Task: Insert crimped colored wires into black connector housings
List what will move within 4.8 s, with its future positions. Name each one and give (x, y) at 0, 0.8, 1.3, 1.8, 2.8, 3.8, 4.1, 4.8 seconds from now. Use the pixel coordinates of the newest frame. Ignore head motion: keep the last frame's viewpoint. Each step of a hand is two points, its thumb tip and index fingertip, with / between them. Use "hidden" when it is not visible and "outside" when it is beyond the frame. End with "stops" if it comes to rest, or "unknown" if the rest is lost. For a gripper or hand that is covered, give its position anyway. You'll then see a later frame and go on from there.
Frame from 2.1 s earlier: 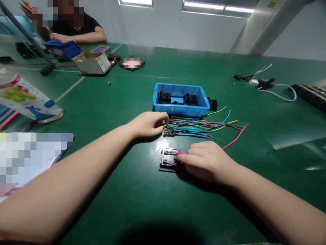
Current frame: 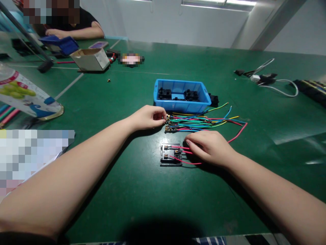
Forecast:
green crimped wire: hidden (163, 150) (155, 154) (155, 159) (181, 144) (180, 152) (179, 154) (176, 155)
left hand: (165, 123)/(165, 122) (159, 119)/(161, 118) (145, 130)/(158, 131) (146, 132)/(151, 135) (163, 138)/(164, 139) (168, 148)/(172, 149) (164, 151)/(169, 149) (163, 152)/(167, 151)
right hand: (188, 143)/(187, 147) (188, 143)/(187, 146) (188, 144)/(187, 147) (188, 143)/(187, 147) (188, 151)/(185, 150) (189, 156)/(184, 154) (188, 159)/(179, 154) (186, 158)/(177, 155)

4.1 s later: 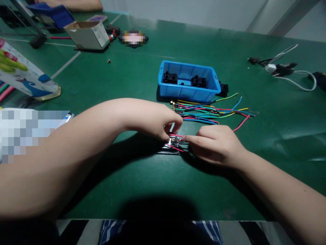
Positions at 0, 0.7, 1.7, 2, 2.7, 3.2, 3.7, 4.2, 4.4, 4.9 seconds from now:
green crimped wire: (182, 142) (180, 143) hidden hidden (180, 149) stops
left hand: (167, 138)/(172, 136) (166, 139)/(170, 138) (166, 140)/(170, 140) (166, 141)/(171, 140) (171, 144)/(173, 141) stops

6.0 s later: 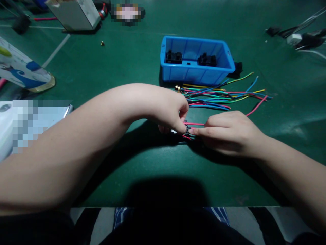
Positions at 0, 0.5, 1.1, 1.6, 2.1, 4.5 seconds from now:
black connector housing with red wires: (178, 135) (178, 135) (179, 135) (179, 135) (179, 134) (178, 127)
right hand: (203, 137)/(190, 135) (203, 137)/(189, 136) (203, 137)/(190, 136) (202, 137)/(198, 141) (203, 137)/(196, 140) (203, 135)/(192, 133)

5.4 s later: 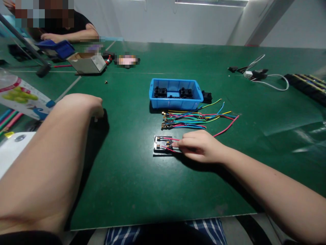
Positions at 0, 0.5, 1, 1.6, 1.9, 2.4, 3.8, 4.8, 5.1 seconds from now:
left hand: (113, 118)/(99, 118) (158, 146)/(157, 140) (159, 149)/(157, 141) (160, 140)/(153, 138) (161, 140)/(155, 138) (161, 143)/(160, 138) (160, 142)/(159, 137) (163, 143)/(159, 137) (163, 142)/(159, 137)
right hand: (182, 151)/(174, 150) (182, 151)/(173, 148) (181, 150)/(175, 149) (179, 149)/(171, 148) (179, 149)/(172, 148) (179, 150)/(170, 146) (179, 152)/(168, 146) (176, 150)/(168, 146) (174, 150)/(168, 146)

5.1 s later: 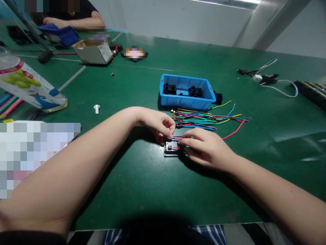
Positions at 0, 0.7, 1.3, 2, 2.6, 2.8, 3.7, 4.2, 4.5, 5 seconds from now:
black connector housing with red wires: (173, 146) (174, 148) (229, 78) (226, 102) (221, 106) (218, 102) (225, 104) (229, 109) hidden hidden
blue plastic bin: (187, 93) (187, 93) (187, 93) (187, 93) (187, 92) (187, 91) (192, 97) (198, 101) (204, 102) (208, 103)
left hand: (176, 142)/(170, 136) (175, 137)/(170, 135) (175, 131)/(174, 132) (173, 114)/(171, 119) (165, 101)/(168, 91) (162, 99)/(167, 95) (166, 106)/(167, 107) (170, 112)/(172, 111) (173, 114)/(179, 112) (176, 122)/(192, 106)
right hand: (186, 150)/(179, 145) (182, 151)/(180, 141) (237, 82)/(237, 77) (235, 97)/(230, 98) (222, 102)/(217, 103) (220, 102)/(216, 100) (221, 112)/(217, 109) (226, 114)/(222, 111) (228, 112)/(224, 108) (233, 100)/(226, 99)

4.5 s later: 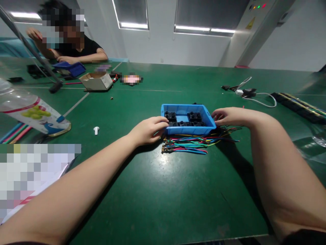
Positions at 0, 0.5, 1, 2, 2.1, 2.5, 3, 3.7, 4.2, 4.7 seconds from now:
empty black connector housing: hidden hidden hidden (187, 123) (187, 122) (192, 117) (181, 128) (179, 170) stops
left hand: (163, 132)/(169, 129) (166, 139)/(178, 123) (170, 141)/(180, 123) (170, 141)/(179, 122) (170, 141)/(179, 122) (170, 137)/(178, 122) (179, 140)/(179, 122) (173, 176)/(172, 162) (171, 125)/(172, 119) (168, 131)/(173, 119)
right hand: (213, 126)/(210, 122) (214, 116)/(209, 114) (192, 119)/(191, 120) (189, 122)/(190, 122) (189, 121)/(190, 121) (193, 112)/(193, 112) (182, 125)/(180, 127) (201, 109)/(199, 110) (199, 116)/(198, 116) (198, 117)/(193, 115)

